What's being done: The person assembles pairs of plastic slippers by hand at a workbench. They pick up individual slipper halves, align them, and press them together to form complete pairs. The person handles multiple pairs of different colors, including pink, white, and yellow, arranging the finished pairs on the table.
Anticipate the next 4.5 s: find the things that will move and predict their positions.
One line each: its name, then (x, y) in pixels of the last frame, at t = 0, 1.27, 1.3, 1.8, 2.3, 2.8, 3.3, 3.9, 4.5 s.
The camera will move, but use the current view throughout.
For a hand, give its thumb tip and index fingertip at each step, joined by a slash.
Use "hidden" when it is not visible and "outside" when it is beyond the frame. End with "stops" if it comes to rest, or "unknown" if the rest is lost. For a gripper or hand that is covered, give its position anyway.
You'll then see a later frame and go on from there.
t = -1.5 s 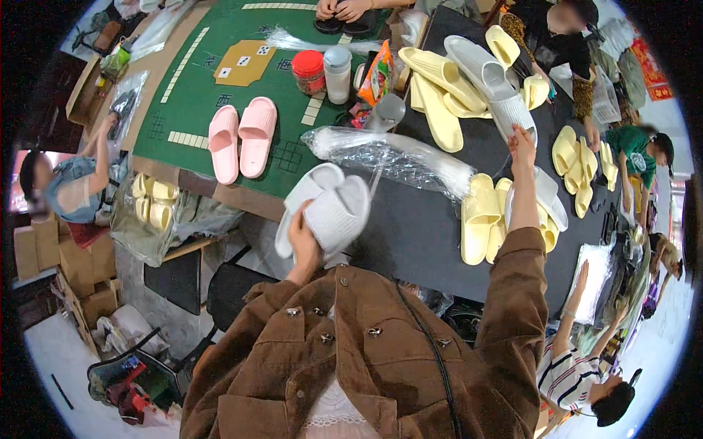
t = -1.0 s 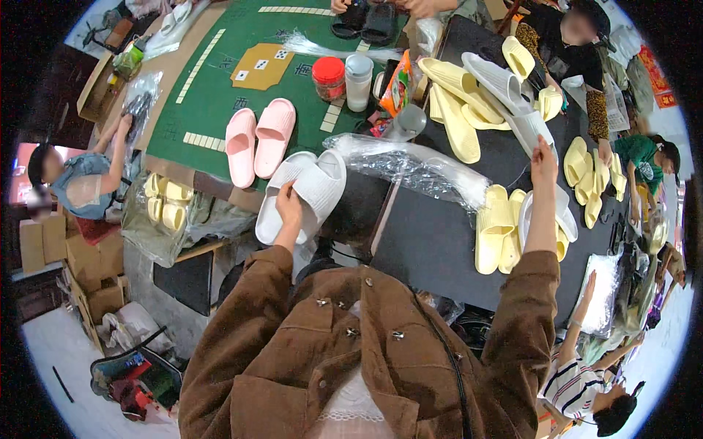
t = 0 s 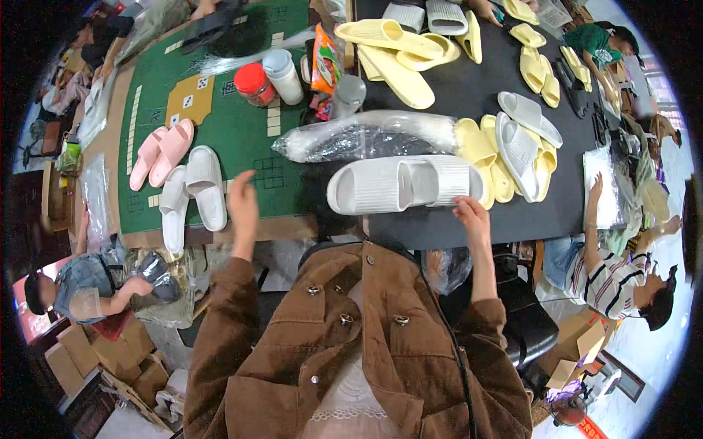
thin clear plastic tie: hidden hidden hidden (554, 232) (463, 243) (417, 230) (403, 220) (411, 223) hidden
left hand: (250, 186)/(250, 173) (418, 197)/(413, 175) (419, 200)/(416, 179) (406, 197)/(407, 199) (403, 245)/(416, 229) (356, 204)/(363, 194) (339, 194)/(346, 184) (381, 210)/(380, 205) (412, 207)/(395, 184)
right hand: (462, 201)/(456, 198) (448, 208)/(447, 213) (448, 209)/(447, 213) (565, 206)/(554, 199) (510, 240)/(491, 243) (468, 238)/(464, 239) (448, 239)/(444, 228) (425, 231)/(425, 224) (424, 191)/(413, 193)

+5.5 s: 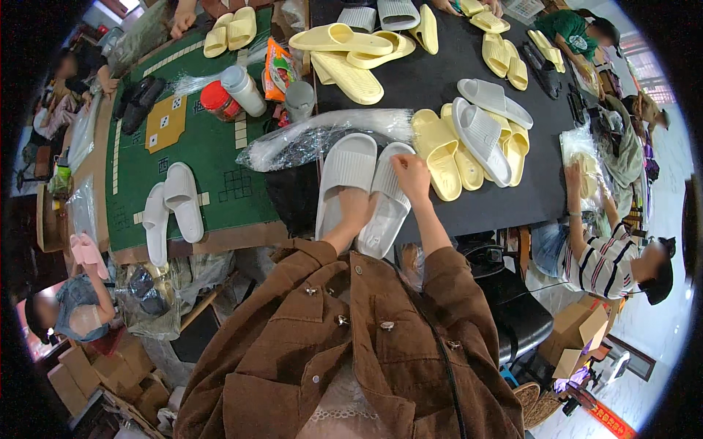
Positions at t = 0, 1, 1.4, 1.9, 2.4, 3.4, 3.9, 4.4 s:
thin clear plastic tie: (387, 176) (375, 169) (376, 153) (376, 154) (374, 156) stops
left hand: (376, 195)/(365, 195) (357, 208)/(354, 201) (374, 160)/(374, 149) (369, 152)/(373, 152) (368, 153)/(373, 153) (371, 156)/(373, 157) (368, 160)/(367, 156) (366, 159)/(367, 161)
right hand: (395, 158)/(398, 157) (387, 146)/(385, 142) (381, 155)/(380, 149) (384, 161)/(383, 155) (380, 159)/(380, 154) stops

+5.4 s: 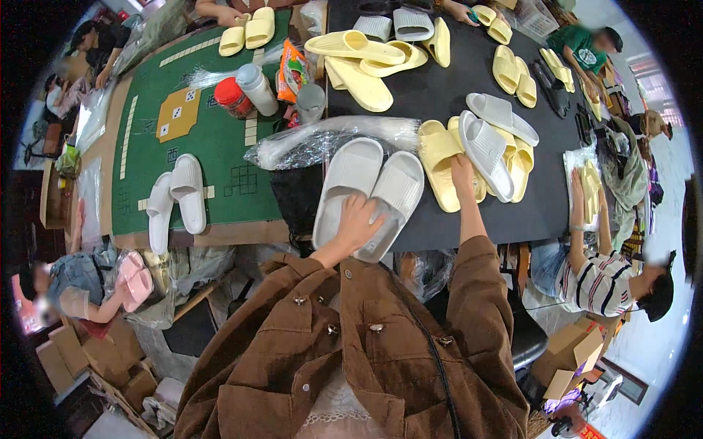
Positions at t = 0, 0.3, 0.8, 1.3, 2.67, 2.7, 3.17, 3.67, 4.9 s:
pair of light grey slippers: (369, 198) (273, 197) (230, 216) (174, 194) (157, 195) stops
pair of yellow slippers: (450, 165) (459, 174) (437, 219) (407, 206) (349, 208) (346, 208) (230, 224) (216, 202) (192, 198)
pair of yellow slippers: hidden hidden hidden hidden (472, 153) (471, 152) (454, 204) (374, 217) (361, 206)
left hand: (379, 218)/(375, 203) (276, 221)/(274, 224) (240, 217)/(240, 218) (171, 202)/(164, 194) (350, 221)/(349, 213) (346, 221)/(345, 212) (232, 232)/(232, 232) (212, 206)/(212, 203) (368, 229)/(378, 208)
right hand: (453, 158)/(452, 157) (468, 171)/(466, 170) (439, 222)/(440, 215) (398, 211)/(407, 210) (471, 168)/(466, 142) (470, 167)/(463, 144) (473, 207)/(475, 189) (391, 226)/(388, 202) (419, 270)/(403, 258)

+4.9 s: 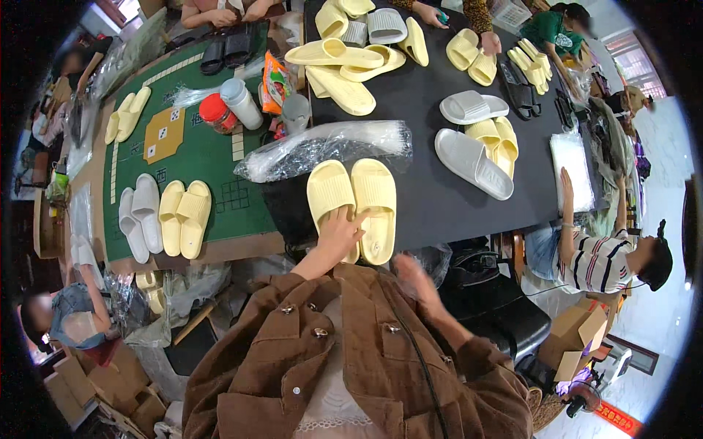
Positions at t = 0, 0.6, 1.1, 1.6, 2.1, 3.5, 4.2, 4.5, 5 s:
pair of yellow slippers: (353, 209) (308, 198) (246, 228) (219, 219) (167, 209) stops
light grey slipper: (473, 164) (435, 196) (414, 211) (417, 212) (391, 227) (331, 206) stops
light grey slipper: (473, 108) (451, 124) (441, 188) (441, 189) (425, 215) (376, 211) stops
thin clear plastic tie: hidden hidden hidden hidden hidden (395, 158) (417, 149) (439, 166) (453, 177)
left hand: (361, 231)/(369, 210) (306, 233)/(304, 222) (253, 242)/(252, 241) (233, 221)/(230, 221) (176, 211)/(171, 204) (353, 186)/(349, 166) (366, 167)/(355, 143) stops
right hand: (416, 266)/(399, 256) (427, 192)/(432, 187) (426, 222)/(425, 208) (439, 201)/(463, 188) (417, 229)/(422, 226) (402, 158)/(401, 156) (448, 153)/(443, 150) (488, 171)/(484, 173) (516, 193)/(516, 198)

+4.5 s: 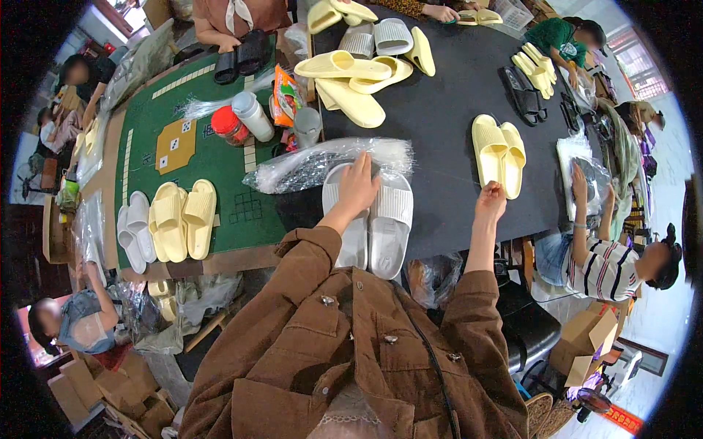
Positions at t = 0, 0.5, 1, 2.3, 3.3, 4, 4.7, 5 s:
thin clear plastic tie: (450, 176) (464, 187) (534, 229) (437, 197) (372, 249) hidden hidden hidden
left hand: (378, 178)/(366, 155) (377, 177)/(363, 153) (373, 176)/(371, 159) (402, 246)/(409, 233) (319, 221)/(321, 209) (361, 237)/(349, 212) (367, 223)/(357, 222) (366, 222)/(354, 223)
right hand: (497, 180)/(494, 182) (526, 201)/(525, 206) (562, 241)/(564, 239) (467, 199)/(465, 197) (422, 259)/(420, 255) (385, 230)/(388, 216) (366, 223)/(367, 224) (365, 224)/(363, 224)

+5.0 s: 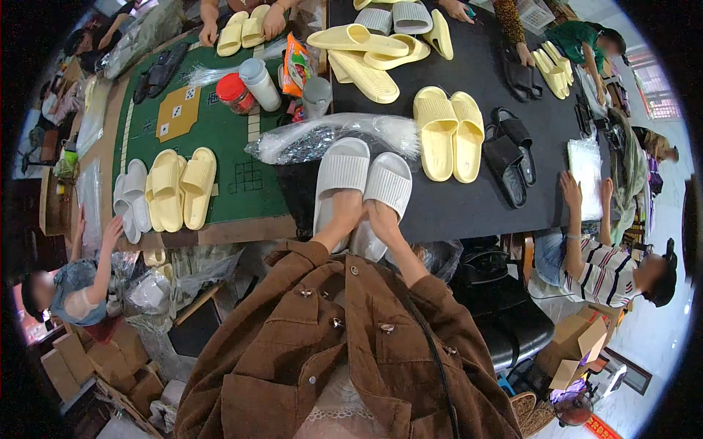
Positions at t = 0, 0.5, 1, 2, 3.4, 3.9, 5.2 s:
thin clear plastic tie: hidden (383, 171) (370, 156) (366, 154) (377, 155) (379, 155) (373, 151)
left hand: (369, 200)/(357, 200) (370, 202)/(357, 203) (372, 202)/(357, 204) (371, 203)/(356, 205) (375, 157)/(373, 151) (372, 154)/(374, 153) (369, 155)/(369, 151)
right hand: (368, 202)/(366, 202) (390, 162)/(392, 161) (376, 149)/(378, 143) (370, 151)/(368, 144) (382, 154)/(381, 150) (386, 159)/(387, 155) (383, 151)/(380, 143)

